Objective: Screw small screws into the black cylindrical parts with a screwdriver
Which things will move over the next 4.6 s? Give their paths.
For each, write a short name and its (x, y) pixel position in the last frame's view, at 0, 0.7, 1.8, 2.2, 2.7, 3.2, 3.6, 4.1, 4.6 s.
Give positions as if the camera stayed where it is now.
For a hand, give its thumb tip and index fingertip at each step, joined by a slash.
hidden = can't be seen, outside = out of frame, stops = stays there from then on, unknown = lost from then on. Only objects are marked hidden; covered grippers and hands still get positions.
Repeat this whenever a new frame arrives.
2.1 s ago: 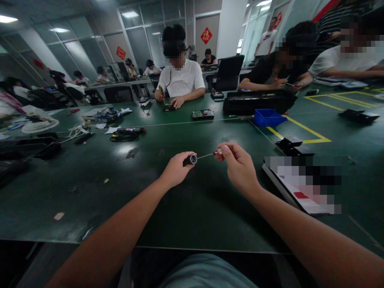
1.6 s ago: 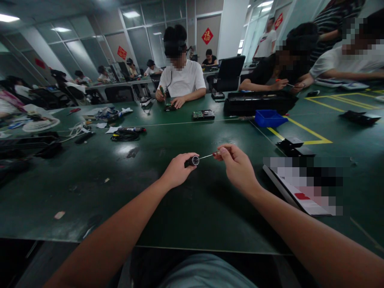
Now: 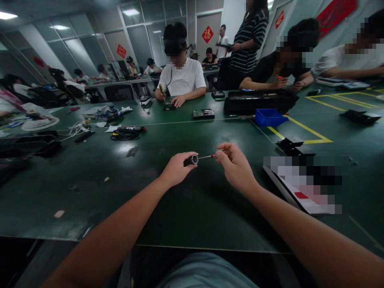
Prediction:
left hand: (196, 165)/(199, 155) (195, 165)/(199, 156) (195, 164)/(199, 154) (194, 163)/(197, 153) (195, 164)/(198, 153) (194, 166)/(197, 155) (194, 165)/(196, 156) (196, 162)/(193, 154) (202, 169)/(200, 165)
right hand: (217, 150)/(215, 150) (224, 145)/(220, 149) (217, 149)/(214, 151) (217, 150)/(213, 151) (217, 150)/(213, 151) (218, 150)/(215, 151) (218, 150)/(215, 152) (222, 147)/(218, 149) (222, 147)/(218, 149)

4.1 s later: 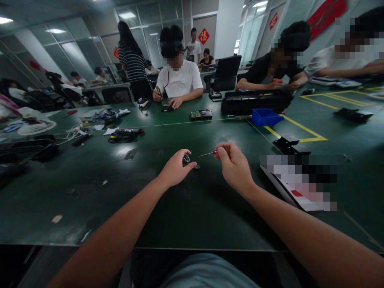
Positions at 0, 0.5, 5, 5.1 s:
black cylindrical part: (185, 159) (192, 166) hidden hidden
black cylindrical part: hidden hidden (49, 167) (65, 160)
left hand: (194, 163)/(191, 155) (200, 170)/(198, 166) (43, 164)/(45, 160) (65, 156)/(65, 151)
right hand: (219, 148)/(216, 149) (219, 148)/(216, 149) (213, 151)/(209, 154) (213, 151)/(210, 154)

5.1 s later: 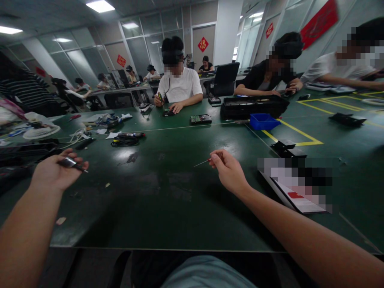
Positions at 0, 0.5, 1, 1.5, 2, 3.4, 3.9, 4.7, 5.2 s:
small red-handled screwdriver: (209, 161) (209, 160) (209, 160) (212, 163) (211, 158) (210, 162) (211, 162) (214, 157) (215, 152)
black cylindrical part: (70, 163) (149, 146) (190, 167) (190, 166) stops
left hand: (70, 159)/(71, 154) (149, 142)/(152, 134) (191, 167)/(197, 162) (193, 170)/(198, 162) (195, 169)/(198, 159) (195, 170)/(197, 160) (195, 170)/(198, 161) (194, 168)/(196, 160) (194, 167)/(195, 158)
right hand: (212, 154)/(210, 157) (213, 154)/(210, 157) (213, 155)/(210, 157) (215, 153)/(214, 159) (215, 153)/(212, 153) (212, 154)/(208, 160) (215, 155)/(210, 154) (221, 148)/(219, 152) (224, 146)/(220, 149)

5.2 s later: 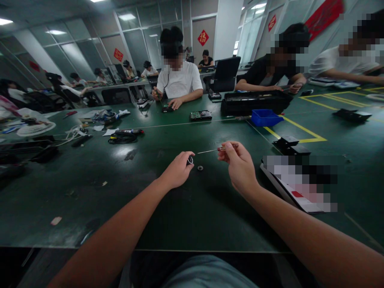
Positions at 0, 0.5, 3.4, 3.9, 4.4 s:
small red-handled screwdriver: (216, 150) (216, 150) (212, 155) stops
left hand: (195, 164)/(196, 155) (203, 170)/(201, 166) unknown
right hand: (226, 143)/(222, 146) (227, 143)/(222, 146) (219, 147)/(215, 151) stops

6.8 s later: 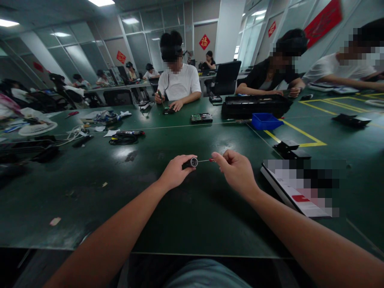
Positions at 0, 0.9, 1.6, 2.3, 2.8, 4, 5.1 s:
right hand: (213, 153)/(222, 167) (213, 155)/(208, 160) (215, 157)/(209, 162) (215, 155)/(214, 155) (224, 148)/(220, 153) (215, 153)/(212, 155) (216, 153)/(214, 156)

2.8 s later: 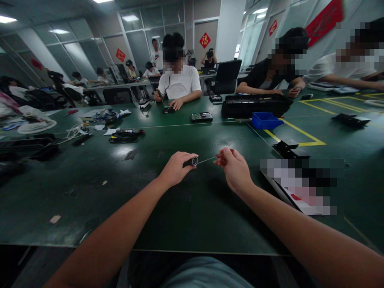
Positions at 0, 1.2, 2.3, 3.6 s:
left hand: (195, 166)/(199, 157) (193, 166)/(197, 157) (194, 166)/(197, 156) (193, 169)/(193, 166)
right hand: (224, 147)/(220, 152) (215, 152)/(212, 154) stops

